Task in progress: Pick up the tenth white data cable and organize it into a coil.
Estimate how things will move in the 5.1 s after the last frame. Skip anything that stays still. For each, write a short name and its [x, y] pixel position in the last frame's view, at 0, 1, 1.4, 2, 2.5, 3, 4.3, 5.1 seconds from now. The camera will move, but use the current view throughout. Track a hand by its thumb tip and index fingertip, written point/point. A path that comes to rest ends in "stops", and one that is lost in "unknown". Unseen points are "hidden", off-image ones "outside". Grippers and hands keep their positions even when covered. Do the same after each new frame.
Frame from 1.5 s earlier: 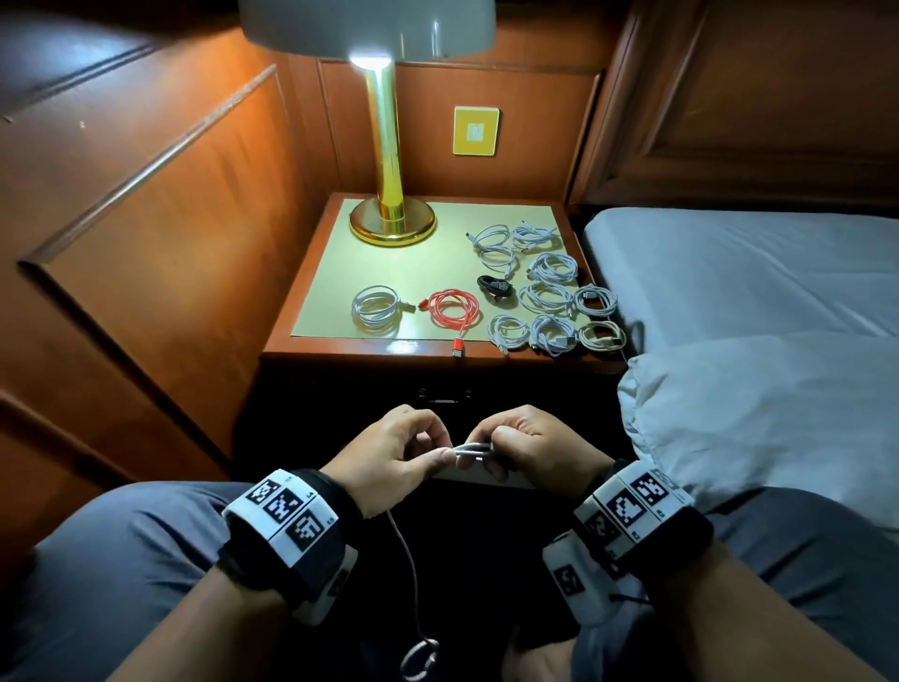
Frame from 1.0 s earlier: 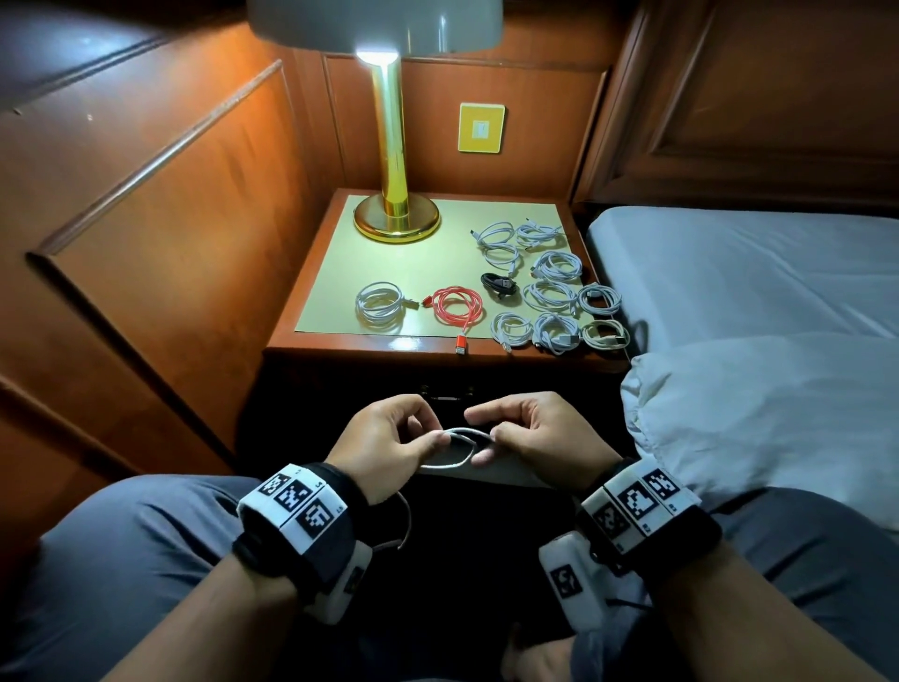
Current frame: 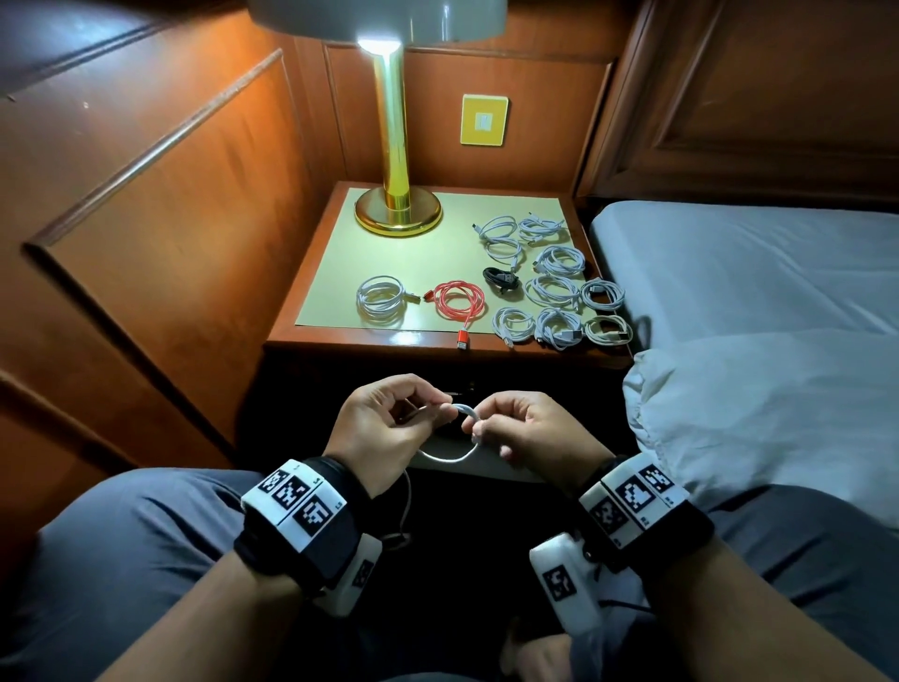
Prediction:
white data cable: [449, 433] [457, 435] [451, 432] [445, 431] [473, 378] [487, 379] [456, 423] [527, 365]
left hand: [450, 413]/[447, 408] [456, 422]/[457, 418] [448, 402]/[427, 411] [449, 409]/[436, 409] [409, 379]/[422, 375] [447, 424]/[450, 424] [441, 412]/[453, 409] [387, 378]/[395, 379]
right hand: [477, 423]/[467, 433] [472, 427]/[458, 440] [469, 421]/[453, 410] [463, 425]/[459, 436] [511, 370]/[501, 379] [497, 390]/[494, 396] [474, 394]/[482, 427] [566, 341]/[557, 367]

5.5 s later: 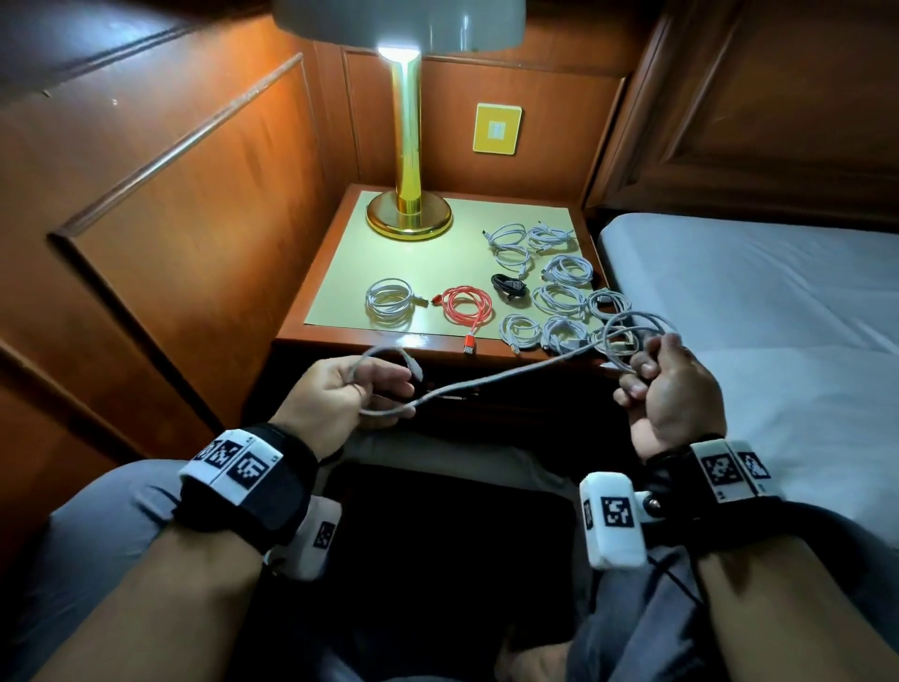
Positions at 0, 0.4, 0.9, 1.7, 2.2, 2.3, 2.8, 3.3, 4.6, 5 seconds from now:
white data cable: [611, 347] [560, 362] [521, 377] [474, 447] [533, 381] [538, 380] [484, 417] [473, 435] [490, 407] [557, 370]
left hand: [362, 383]/[399, 380] [387, 374]/[325, 328] [438, 398]/[444, 413] [443, 400]/[441, 407] [408, 403]/[420, 407] [427, 419]/[435, 427] [500, 470]/[480, 472] [452, 407]/[453, 402] [449, 430]/[441, 379] [436, 450]/[435, 435]
right hand: [667, 332]/[650, 347] [582, 347]/[568, 369] [558, 352]/[552, 376] [479, 410]/[482, 449] [575, 335]/[576, 373] [579, 337]/[578, 371] [488, 414]/[499, 436] [474, 420]/[474, 448] [505, 388]/[518, 417] [579, 352]/[584, 375]

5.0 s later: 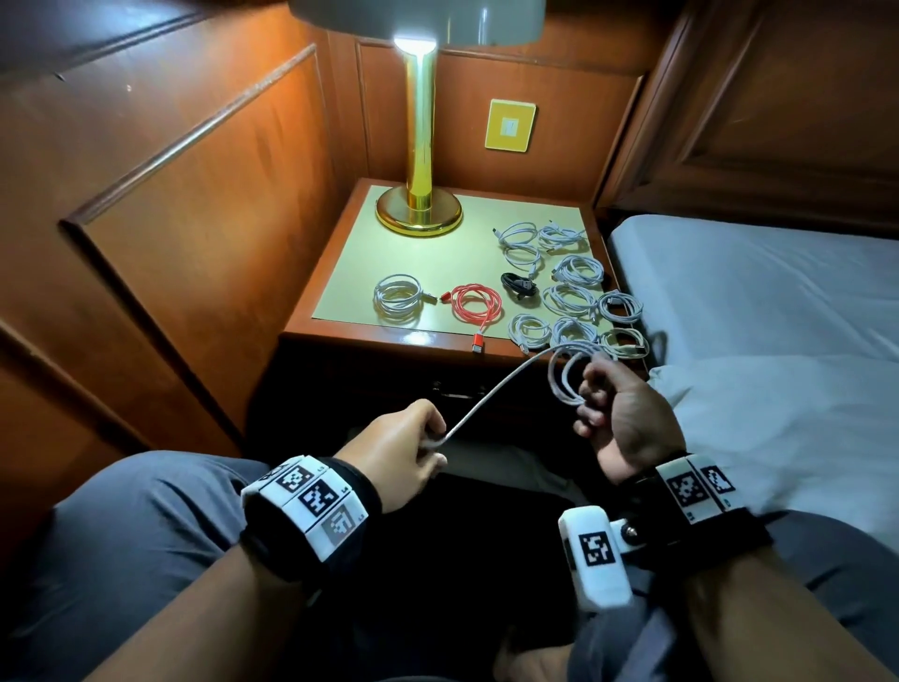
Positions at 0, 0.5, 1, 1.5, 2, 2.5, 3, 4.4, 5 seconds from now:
white data cable: [569, 373] [508, 409] [540, 400] [520, 397] [504, 409] [489, 429] [487, 427] [461, 408] [454, 395]
left hand: [444, 450]/[443, 434] [460, 445]/[452, 358] [438, 406]/[434, 395] [482, 464]/[496, 461] [498, 465]/[493, 454] [485, 441]/[475, 446] [480, 414]/[474, 421] [444, 393]/[441, 403] unknown
right hand: [592, 355]/[597, 378] [524, 394]/[542, 421] [545, 383]/[552, 413] [528, 383]/[521, 409] [516, 390]/[517, 420] [490, 458]/[523, 434] [506, 453]/[532, 426] [488, 413]/[493, 400] [462, 447]/[460, 455]

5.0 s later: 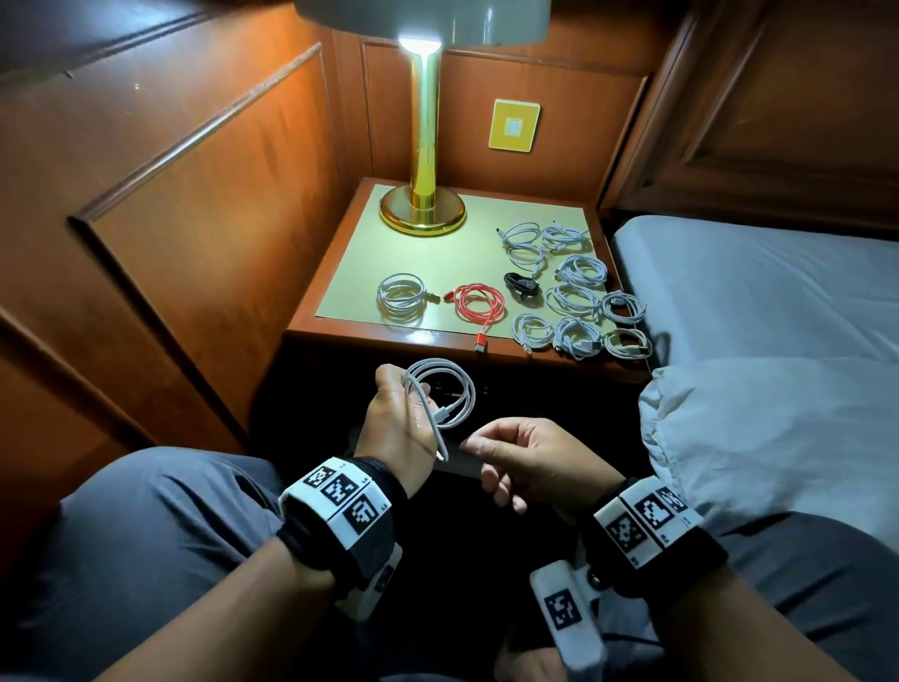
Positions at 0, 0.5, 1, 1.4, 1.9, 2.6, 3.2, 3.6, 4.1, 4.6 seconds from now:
white data cable: [456, 394] [450, 383] [445, 380] [460, 400] [447, 406] [477, 411] [487, 404] [484, 408] [482, 405] [473, 411]
right hand: [464, 446]/[462, 454] [442, 498]/[451, 488] [471, 433]/[447, 428] [493, 397]/[498, 386] [442, 466]/[458, 397] [507, 380]/[483, 411] [517, 376]/[488, 381] [501, 391]/[501, 370] [496, 399]/[496, 371] [492, 404]/[487, 391]

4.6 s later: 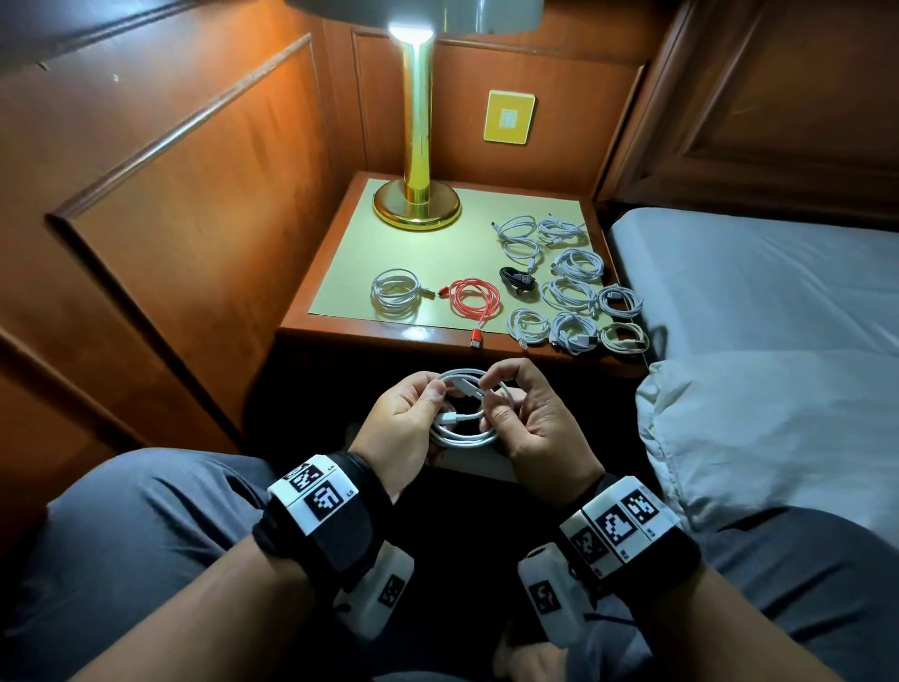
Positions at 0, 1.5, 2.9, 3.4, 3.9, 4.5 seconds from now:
white data cable: [468, 408] [478, 449] [476, 428] [486, 417] [485, 415] [478, 409]
left hand: [439, 381]/[460, 394] [462, 421]/[476, 421] [465, 409]/[459, 409] [474, 397]/[472, 392] [468, 396]/[460, 382] [449, 376]/[460, 364]
right hand: [486, 401]/[481, 388] [490, 393]/[495, 379] [492, 405]/[484, 401] [496, 390]/[493, 380] [492, 385]/[491, 377] [508, 373]/[484, 390]

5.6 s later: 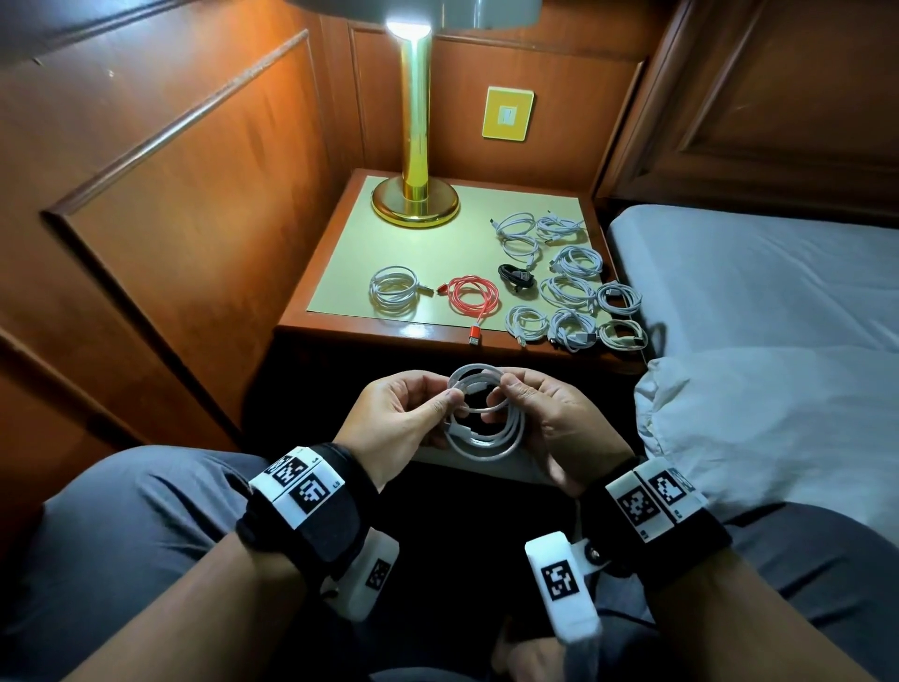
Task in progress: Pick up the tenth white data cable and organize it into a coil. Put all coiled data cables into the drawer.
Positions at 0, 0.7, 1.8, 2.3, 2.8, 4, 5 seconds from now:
white data cable: [483, 412] [476, 407] [337, 290] stops
wooden nightstand drawer: [461, 378] [461, 378] [461, 378] [461, 378] [453, 385] [456, 472] [434, 454]
left hand: [458, 392]/[462, 392] [455, 387]/[452, 383] [319, 283]/[318, 290] [314, 280]/[287, 304] [384, 313]/[367, 322] [382, 367]/[372, 372] [363, 314]/[321, 272]
right hand: [502, 378]/[482, 378] [501, 384]/[482, 375] [438, 313]/[427, 312] [388, 367]/[395, 368] [427, 413]/[449, 412] [427, 544]/[451, 504] [458, 339]/[463, 337]

